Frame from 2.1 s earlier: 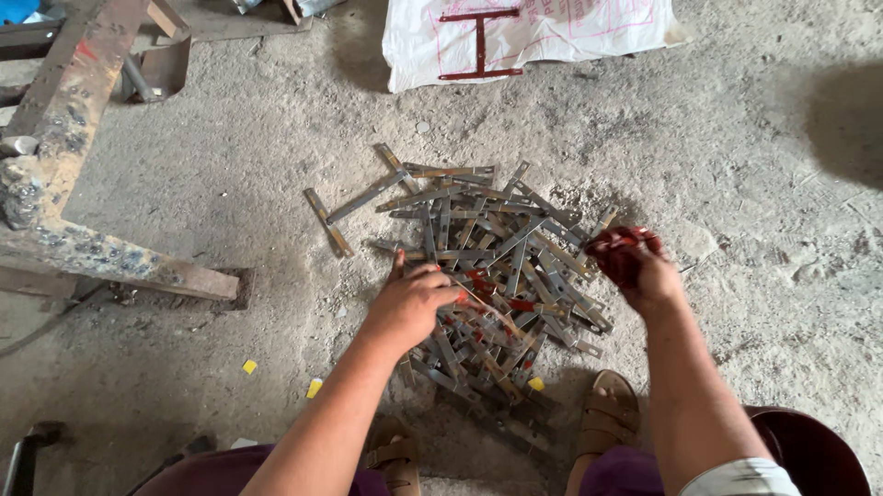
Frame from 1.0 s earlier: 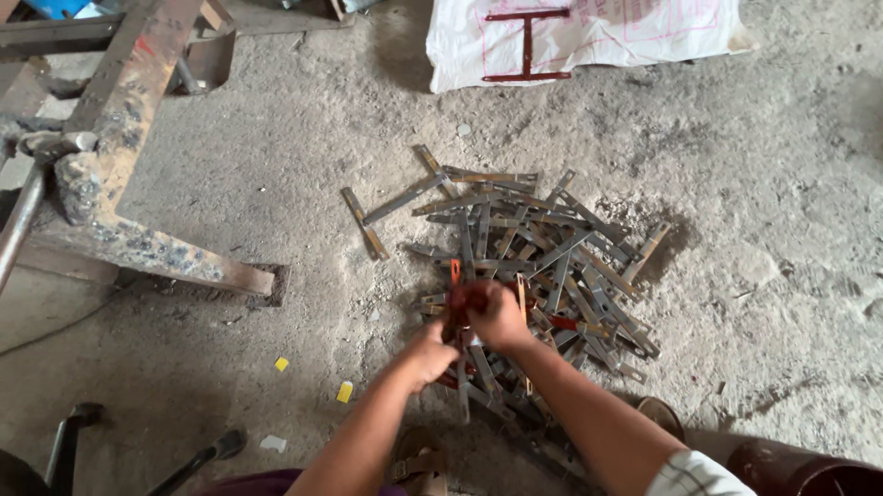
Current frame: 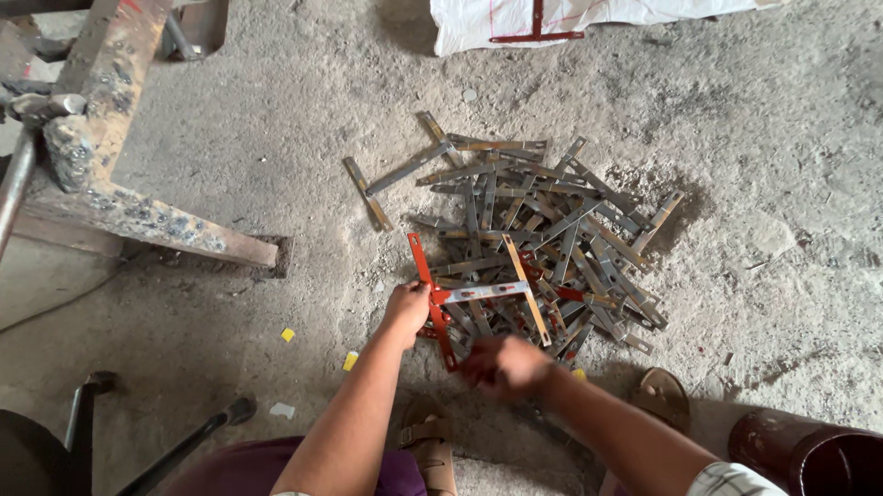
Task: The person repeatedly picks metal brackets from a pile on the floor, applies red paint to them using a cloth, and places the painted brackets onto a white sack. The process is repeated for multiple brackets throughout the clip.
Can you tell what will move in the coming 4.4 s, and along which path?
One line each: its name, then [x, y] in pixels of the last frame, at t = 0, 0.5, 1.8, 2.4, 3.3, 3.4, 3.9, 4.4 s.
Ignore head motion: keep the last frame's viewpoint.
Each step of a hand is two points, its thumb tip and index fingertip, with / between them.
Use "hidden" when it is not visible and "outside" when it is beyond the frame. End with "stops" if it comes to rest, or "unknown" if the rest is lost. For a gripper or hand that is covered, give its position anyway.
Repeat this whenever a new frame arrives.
red paint-soaked cloth: [477, 364] [488, 294] [540, 273] [541, 236] [557, 296] [554, 333] [629, 312] [737, 227]
H-shaped metal bracket: [481, 292] [476, 303] [487, 314] [491, 319] [493, 312] [493, 311] [495, 288] outside
left hand: [428, 285]/[437, 288] [431, 304]/[434, 307] [436, 319]/[427, 315] [441, 320]/[433, 317] [446, 321]/[434, 320] [445, 320]/[433, 317] [453, 290]/[458, 288] outside/[514, 3]
right hand: [481, 375]/[462, 368] [495, 313]/[475, 302] [535, 281]/[531, 273] [529, 238]/[531, 232] [549, 313]/[545, 300] [552, 348]/[550, 339] [621, 324]/[621, 318] [738, 231]/[741, 214]

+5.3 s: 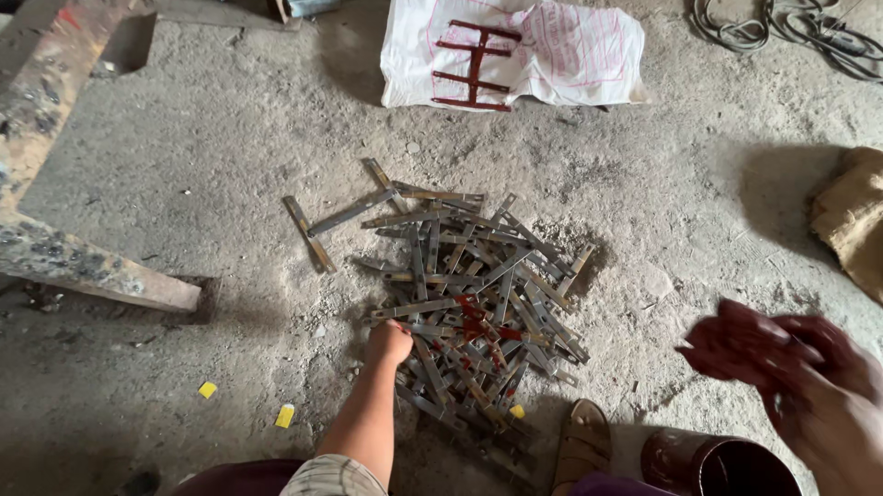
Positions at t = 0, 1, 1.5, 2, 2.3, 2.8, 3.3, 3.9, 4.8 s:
red paint-soaked cloth: [745, 347] [680, 307] [700, 335] [681, 318] [649, 311] [659, 310] [660, 311] [637, 316] [641, 300]
H-shaped metal bracket: [350, 212] [350, 212] [350, 212] [350, 212] [350, 212] [350, 212] [350, 212] [351, 213] [451, 263]
H-shaped metal bracket: hidden hidden hidden [463, 330] [471, 335] [475, 324] [447, 320] [444, 308] [444, 308]
left hand: [405, 333]/[401, 331] [483, 354]/[451, 317] [482, 439]/[470, 405] [443, 338]/[425, 318] [461, 361]/[450, 338] [463, 357]/[451, 354] [411, 332]/[392, 352] [415, 245]/[409, 259] [392, 240]/[393, 252]
right hand: [771, 341]/[744, 322] [703, 299]/[691, 288] [720, 330]/[709, 310] [702, 309]/[679, 296] [667, 300]/[657, 290] [674, 303]/[669, 290] [682, 302]/[663, 291] [657, 305]/[642, 297] [655, 294]/[647, 283]

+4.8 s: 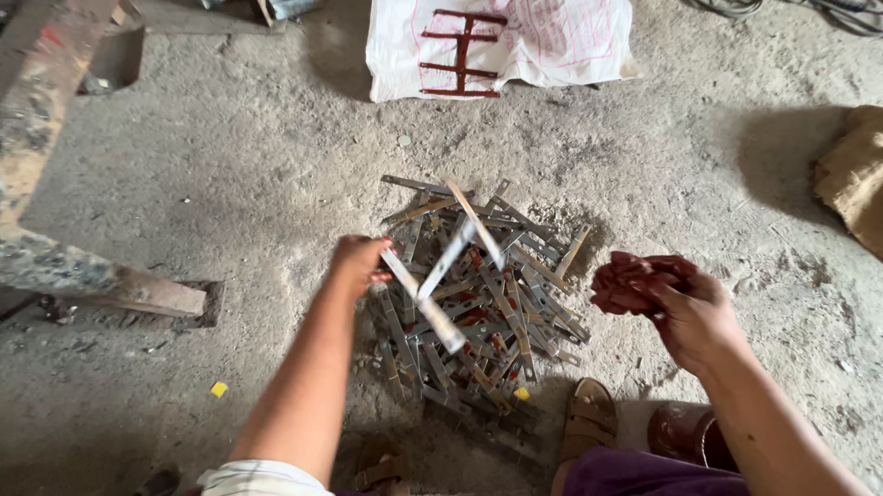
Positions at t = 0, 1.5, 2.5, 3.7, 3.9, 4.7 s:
red paint-soaked cloth: [633, 284] [619, 305] [479, 332] [460, 329] [458, 307] [467, 318]
H-shaped metal bracket: [446, 260] [442, 212] [423, 322] [404, 336] [406, 341] [408, 334]
left hand: [386, 243]/[389, 254] [416, 217]/[417, 220] [377, 329]/[364, 321] [354, 338]/[348, 345] [355, 347]/[352, 355] [356, 342]/[352, 357]
right hand: [646, 277]/[638, 266] [624, 305]/[620, 295] [479, 339]/[470, 326] [464, 339]/[451, 327] [454, 309]/[449, 299] [462, 324]/[457, 311]

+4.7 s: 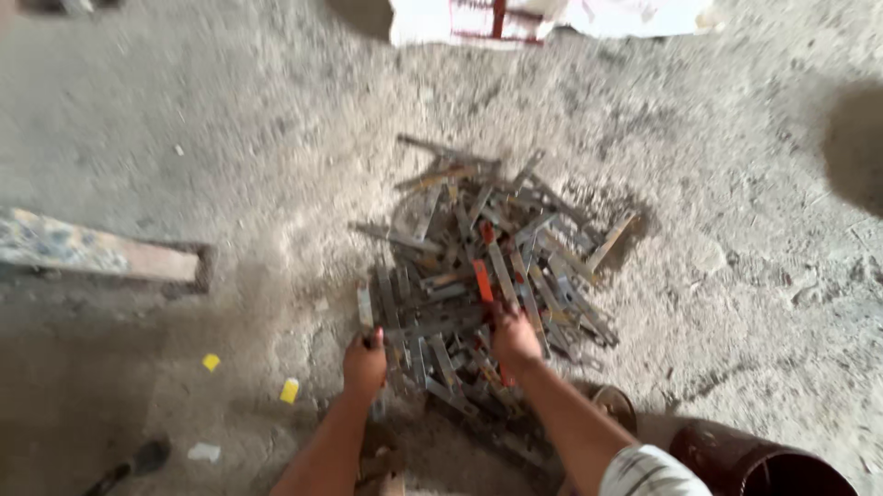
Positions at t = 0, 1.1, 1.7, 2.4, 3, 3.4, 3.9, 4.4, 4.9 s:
red paint-soaked cloth: [499, 316] [443, 316] [433, 295] [445, 270] [434, 331] [426, 358] [430, 361] [627, 251] [476, 306]
H-shaped metal bracket: [433, 327] [456, 314] [456, 326] [459, 323] [450, 304] [442, 295] [438, 293] [487, 300] [475, 300]
left hand: [378, 329]/[373, 343] [415, 316]/[429, 314] [425, 333]/[432, 307] [423, 352]/[431, 317] [414, 294]/[425, 300] [394, 291]/[406, 302] [389, 291]/[403, 298] [429, 298]/[451, 289] [415, 290]/[432, 288]
right hand: [494, 321]/[489, 306] [443, 328]/[433, 310] [439, 302]/[428, 286] [434, 270]/[434, 257] [432, 335]/[421, 325] [433, 372]/[417, 363] [435, 381]/[420, 374] [619, 252]/[621, 229] [471, 315]/[465, 292]

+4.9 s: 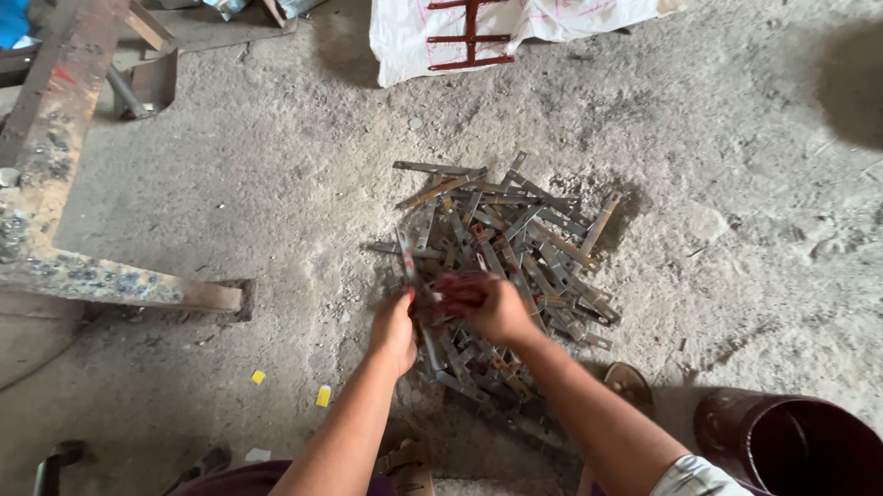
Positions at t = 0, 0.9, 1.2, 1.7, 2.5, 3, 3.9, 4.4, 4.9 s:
red paint-soaked cloth: [458, 295] [450, 218] [419, 315] [436, 340] [454, 302] [500, 297] [495, 272] [509, 309] [554, 348]
H-shaped metal bracket: [466, 292] [479, 322] [479, 318] [467, 309] [461, 329] [464, 336] [467, 347] [470, 343] [477, 323]
left hand: [409, 288]/[426, 285] [435, 333]/[444, 321] [400, 301]/[417, 309] [400, 309]/[412, 312] [403, 322]/[409, 322] [404, 332]/[408, 329] [408, 338]/[399, 336] [409, 335]/[399, 332] [399, 323]/[404, 328]
right hand: [455, 304]/[446, 283] [442, 224]/[441, 216] [425, 321]/[414, 306] [433, 359]/[423, 347] [448, 319]/[440, 312] [507, 303]/[495, 288] [496, 277]/[486, 263] [509, 320]/[496, 302] [557, 357]/[547, 350]

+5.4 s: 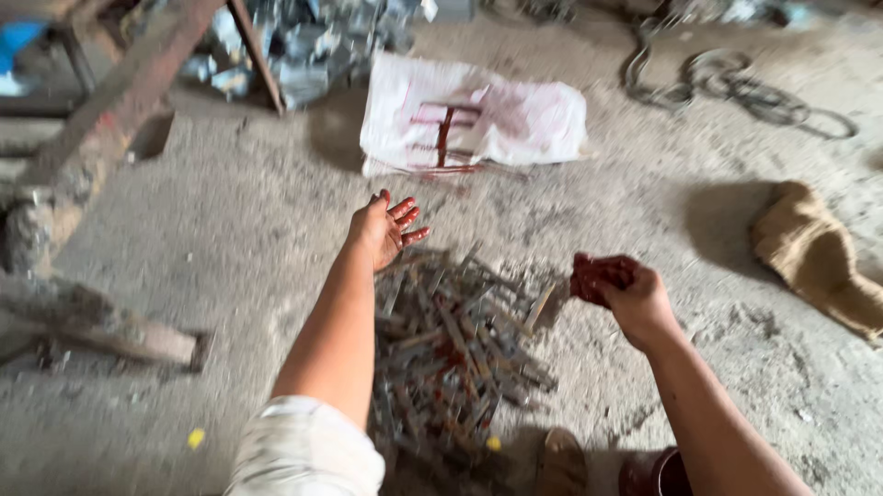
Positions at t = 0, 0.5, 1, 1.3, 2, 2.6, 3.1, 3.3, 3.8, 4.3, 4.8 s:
red paint-soaked cloth: [599, 278] [658, 267] [594, 260] [538, 339] [451, 324] [462, 346] [482, 322] [393, 352] [444, 350] [444, 348] [390, 334]
H-shaped metal bracket: [439, 168] [451, 137] stops
H-shaped metal bracket: hidden hidden hidden [419, 343] [405, 345] [417, 356] [407, 352] [410, 357] [405, 357] [410, 354] [427, 352]
left hand: [384, 197]/[394, 196] [439, 320]/[433, 298] [395, 331]/[387, 309] [384, 351]/[380, 350] [367, 366]/[346, 354] [371, 363]/[353, 359] [372, 357]/[342, 342] [371, 384]/[349, 366] [367, 372]/[360, 353] [376, 371]/[372, 351] [393, 374]/[401, 352]
right hand: [592, 278]/[587, 268] [666, 258]/[662, 246] [602, 246]/[601, 234] [532, 336]/[531, 320] [444, 322]/[440, 318] [461, 349]/[453, 345] [476, 325]/[471, 316] [394, 357]/[380, 347] [445, 351]/[439, 341] [446, 354]/[436, 339] [393, 329]/[387, 324]

